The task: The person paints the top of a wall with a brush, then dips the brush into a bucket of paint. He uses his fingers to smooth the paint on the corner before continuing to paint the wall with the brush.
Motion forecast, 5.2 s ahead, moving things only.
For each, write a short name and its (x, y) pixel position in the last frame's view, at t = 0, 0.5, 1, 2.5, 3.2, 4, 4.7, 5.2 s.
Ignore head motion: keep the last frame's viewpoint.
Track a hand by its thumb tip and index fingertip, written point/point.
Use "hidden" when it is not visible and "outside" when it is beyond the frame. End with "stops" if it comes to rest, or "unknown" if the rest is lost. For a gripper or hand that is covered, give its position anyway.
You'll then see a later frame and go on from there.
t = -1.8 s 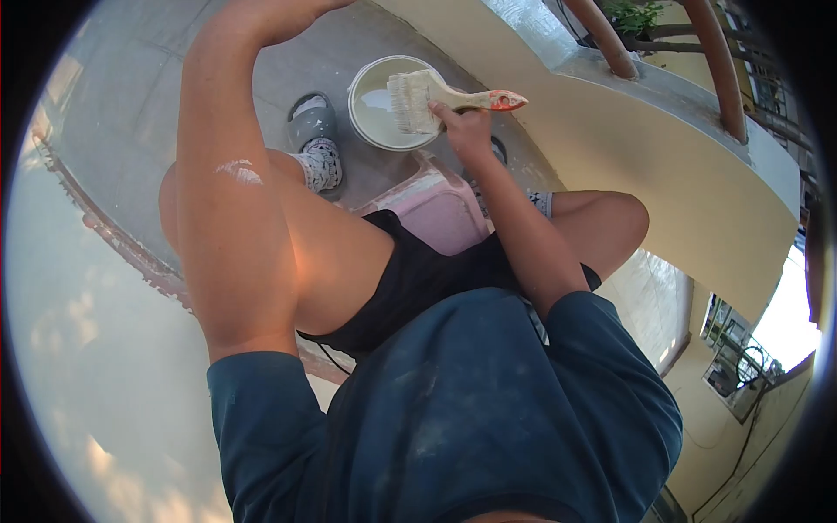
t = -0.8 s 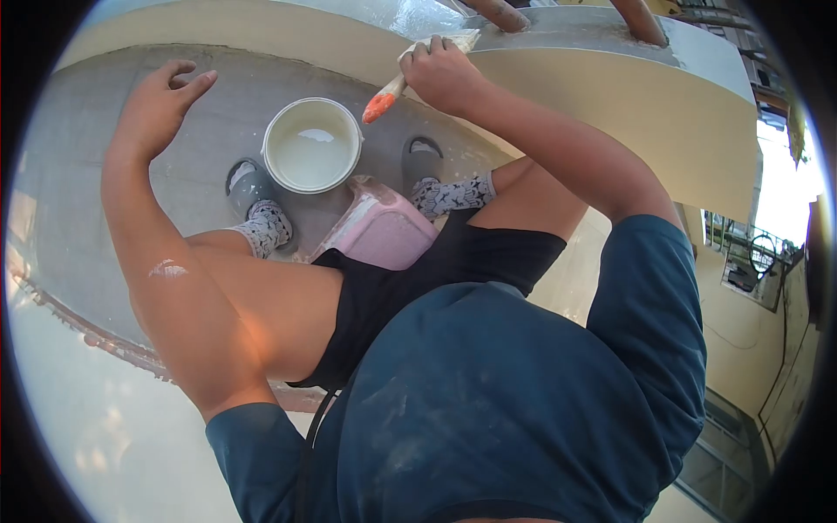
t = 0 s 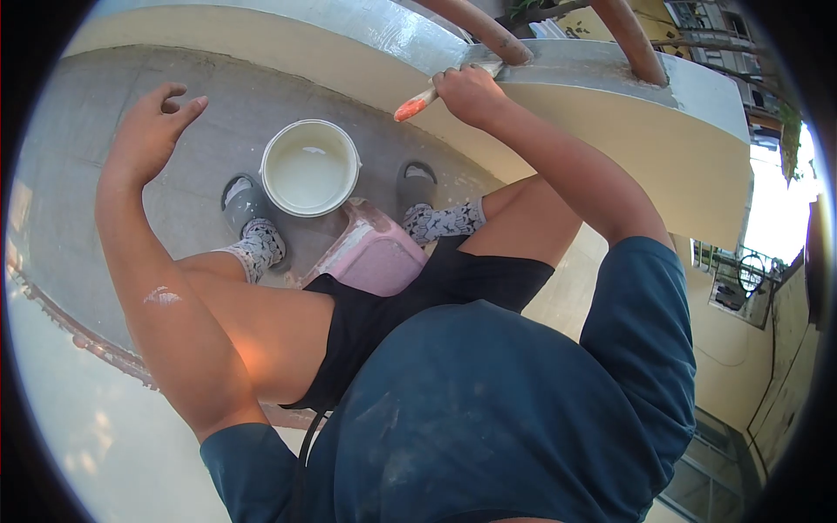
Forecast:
white paintbrush with orange-tipped handle: (442, 88) (442, 92) (431, 105) (427, 92) (447, 68) (440, 71) (438, 95) (437, 64)
left hand: (200, 101)/(176, 90) (199, 100)/(177, 90) (206, 94)/(183, 85) (210, 85)/(188, 76) (207, 84)/(185, 76) (202, 90)/(181, 81) (196, 99)/(175, 90) (204, 90)/(183, 83)
right hand: (447, 92)/(448, 92) (442, 97)/(444, 93) (436, 108)/(440, 100) (434, 94)/(434, 86) (448, 69)/(450, 70) (442, 74)/(442, 76) (445, 95)/(445, 93) (442, 63)/(444, 61)

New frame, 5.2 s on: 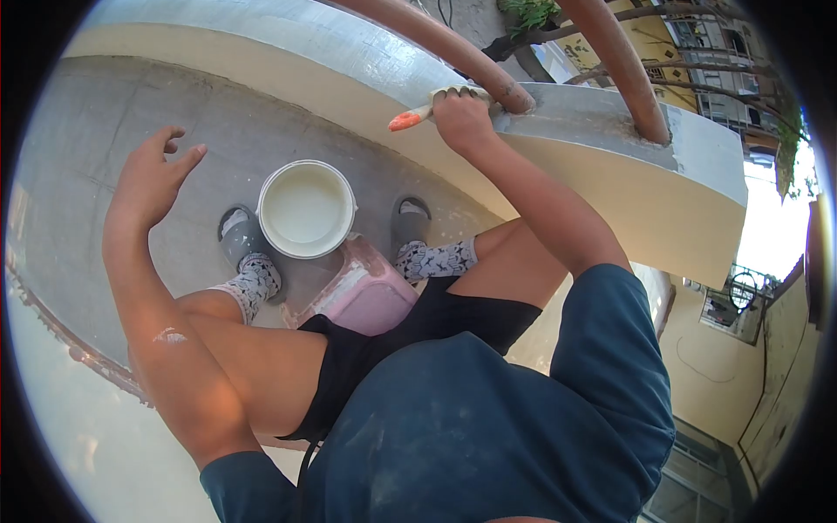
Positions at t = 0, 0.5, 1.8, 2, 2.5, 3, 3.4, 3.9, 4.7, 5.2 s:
white paintbrush with orange-tipped handle: (437, 110) (437, 102) (442, 103) (447, 105) (451, 121) (434, 148) (435, 164) (443, 173) (482, 161) (495, 148)
right hand: (442, 110)/(444, 106) (444, 102)/(444, 104) (450, 103)/(452, 101) (454, 107)/(456, 108) (456, 122)/(458, 121) (442, 148)/(445, 141) (441, 163)/(444, 152) (450, 178)/(453, 168) (493, 160)/(494, 157) (501, 151)/(503, 148)

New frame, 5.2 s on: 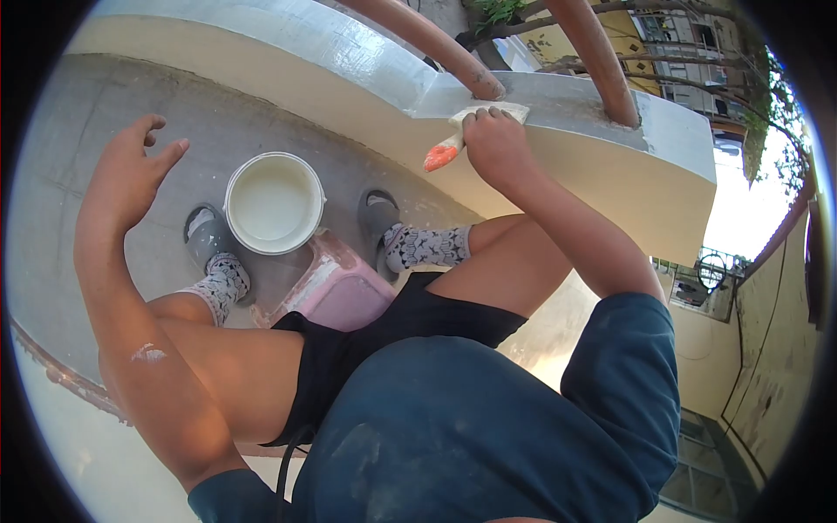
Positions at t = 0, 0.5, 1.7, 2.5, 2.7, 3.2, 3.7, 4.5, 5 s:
white paintbrush with orange-tipped handle: (468, 132) (480, 148) (444, 196) (416, 129) (417, 158) (419, 150) (424, 186) (518, 172) (534, 119)
left hand: (174, 143)/(154, 122) (179, 147)/(158, 127) (180, 134)/(158, 115) (196, 124)/(171, 103) (195, 131)/(173, 109) (202, 136)/(180, 114) (225, 134)/(202, 107) (258, 111)/(230, 89) (243, 100)/(215, 80)
right hand: (474, 135)/(475, 132) (492, 147)/(491, 145) (450, 192)/(436, 173) (422, 133)/(424, 128) (426, 158)/(429, 155) (428, 150)/(430, 143) (436, 191)/(425, 167) (523, 172)/(519, 146) (539, 130)/(538, 125)

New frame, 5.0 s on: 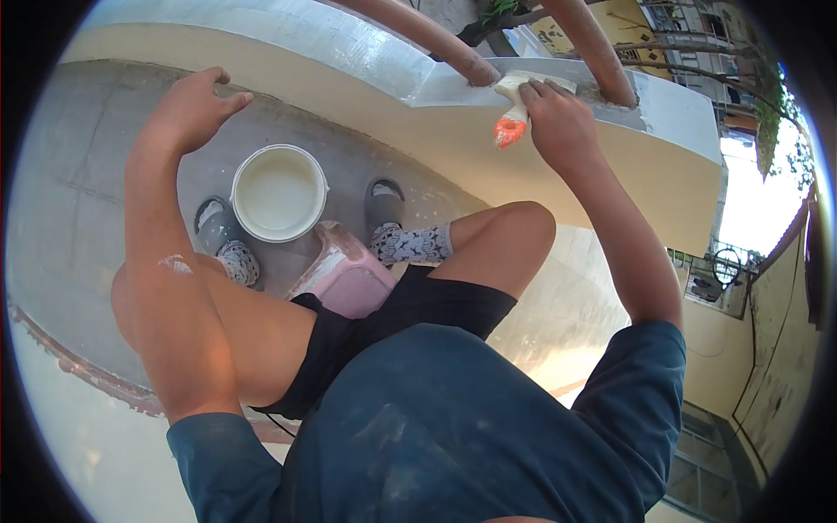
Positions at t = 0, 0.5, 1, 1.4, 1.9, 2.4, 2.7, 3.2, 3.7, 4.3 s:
white paintbrush with orange-tipped handle: (524, 102) (459, 107) (423, 82) (365, 49) (413, 82) (421, 76) (370, 51) (382, 42) stops
left hand: (242, 96)/(217, 80) (222, 107)/(197, 90) (234, 95)/(210, 80) (231, 95)/(208, 80) (216, 107)/(192, 90) stops
right hand: (530, 112)/(529, 107) (441, 116)/(450, 89) (411, 84)/(426, 69) (359, 63)/(370, 52) (400, 90)/(410, 74) (401, 87)/(410, 66) (369, 68)/(381, 44) (380, 58)/(387, 36) (383, 55)/(387, 36) (383, 54)/(381, 42)

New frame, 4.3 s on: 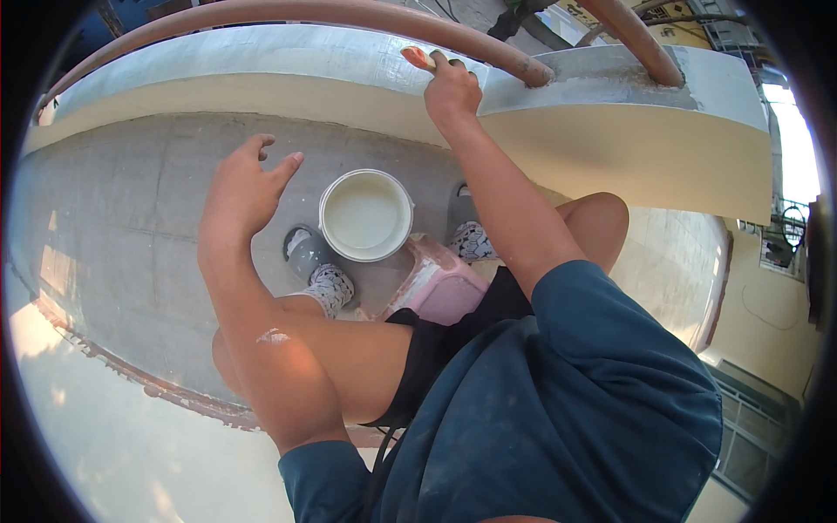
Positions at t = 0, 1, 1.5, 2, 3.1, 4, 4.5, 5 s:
white paintbrush with orange-tipped handle: (434, 65) (438, 67) (440, 57) (392, 52) (587, 180) (607, 125) (598, 135) (588, 134)
right hand: (439, 72)/(433, 60) (437, 70)/(439, 57) (437, 57)/(444, 48) (397, 57)/(401, 49) (594, 181)/(583, 157) (620, 130)/(610, 114) (612, 131)/(606, 124) (598, 135)/(592, 128)

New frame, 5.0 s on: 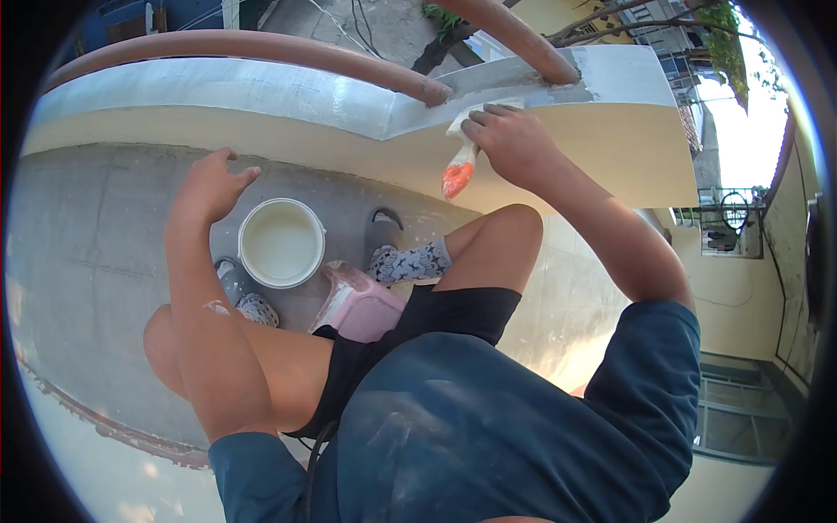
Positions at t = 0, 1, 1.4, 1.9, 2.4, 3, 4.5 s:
white paintbrush with orange-tipped handle: (473, 140) (480, 107) (469, 128) (482, 152) (471, 174) (468, 105) (472, 107)
left hand: (253, 172)/(232, 158) (244, 178)/(222, 164) (235, 180)/(213, 168) (236, 178)/(214, 165) (248, 167)/(225, 152) (237, 171)/(214, 159) (237, 169)/(218, 158)
right hand: (484, 139)/(477, 133) (487, 104)/(467, 100) (483, 121)/(464, 116) (497, 142)/(477, 127) (483, 162)/(463, 146) (479, 95)/(473, 96) (479, 100)/(479, 100)

